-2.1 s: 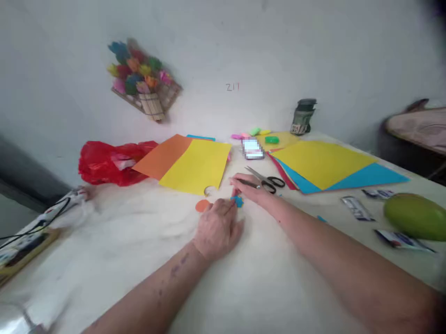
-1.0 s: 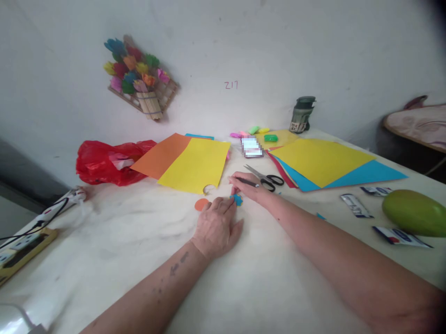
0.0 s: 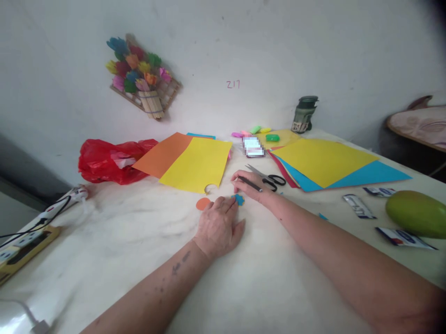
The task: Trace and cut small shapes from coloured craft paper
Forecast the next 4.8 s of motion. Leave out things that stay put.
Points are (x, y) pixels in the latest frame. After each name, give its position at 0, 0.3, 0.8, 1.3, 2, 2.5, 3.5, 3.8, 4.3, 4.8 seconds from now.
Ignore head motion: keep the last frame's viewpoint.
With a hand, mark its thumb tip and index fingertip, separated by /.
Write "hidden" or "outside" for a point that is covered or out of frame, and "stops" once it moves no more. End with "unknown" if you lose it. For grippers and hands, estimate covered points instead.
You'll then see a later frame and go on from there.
black pen: (249, 184) (250, 183) (249, 184) (249, 183) (248, 185) (247, 182) (243, 203) stops
left hand: (243, 223)/(243, 205) (243, 223)/(243, 205) (243, 224)/(243, 205) (243, 224)/(243, 204) (243, 224)/(243, 203) (243, 224)/(242, 203) (237, 220)/(224, 186) (230, 213)/(217, 183) (236, 216)/(237, 199) (231, 210)/(232, 201)
right hand: (234, 183)/(233, 183) (234, 183)/(233, 184) (233, 183)/(231, 185) (234, 183)/(232, 186) (233, 184)/(231, 185) (234, 186)/(231, 179) (235, 201)/(231, 190) (234, 203)/(230, 190) (236, 202)/(230, 190) (238, 201)/(231, 190)

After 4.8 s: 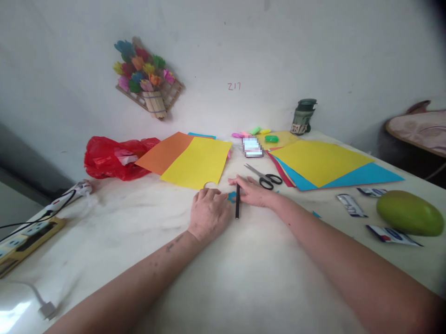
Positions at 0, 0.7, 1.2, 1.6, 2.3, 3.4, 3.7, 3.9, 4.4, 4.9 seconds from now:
black pen: (238, 201) (239, 196) (257, 191) (247, 194) (263, 178) (238, 187) stops
left hand: (228, 205)/(229, 197) (234, 206)/(235, 197) (240, 216)/(236, 197) (241, 217)/(236, 196) (242, 222)/(238, 200) stops
right hand: (235, 198)/(229, 187) (235, 191)/(232, 182) (239, 181)/(243, 187) (237, 187)/(239, 191) (247, 171)/(243, 179) (238, 189)/(237, 190) stops

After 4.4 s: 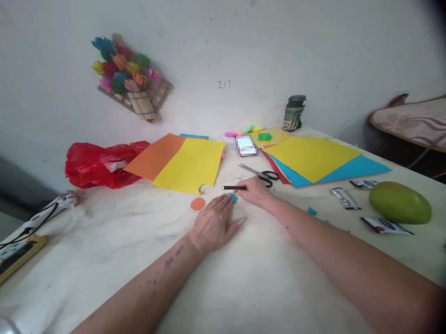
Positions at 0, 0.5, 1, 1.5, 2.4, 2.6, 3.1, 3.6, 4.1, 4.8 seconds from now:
black pen: (235, 187) (235, 188) (235, 188) (235, 188) (235, 188) (236, 188) (236, 191) (235, 199) (235, 199) (257, 183)
right hand: (235, 190)/(234, 192) (236, 190)/(234, 192) (236, 190)/(234, 193) (236, 191)/(234, 193) (236, 190)/(234, 192) (238, 191)/(233, 192) (239, 194)/(234, 196) (238, 196)/(232, 196) (238, 197)/(232, 195) (236, 179)/(229, 179)

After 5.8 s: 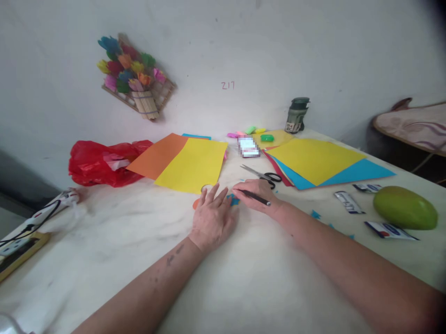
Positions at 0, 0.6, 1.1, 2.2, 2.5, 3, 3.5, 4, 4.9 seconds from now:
black pen: (254, 196) (256, 190) (258, 172) (254, 176) (254, 174) (249, 173) stops
left hand: (234, 213)/(236, 198) (239, 219)/(238, 201) (240, 217)/(239, 202) (243, 219)/(239, 202) stops
right hand: (235, 191)/(233, 192) (238, 188)/(233, 188) (239, 180)/(239, 187) (238, 183)/(238, 188) (237, 185)/(237, 186) stops

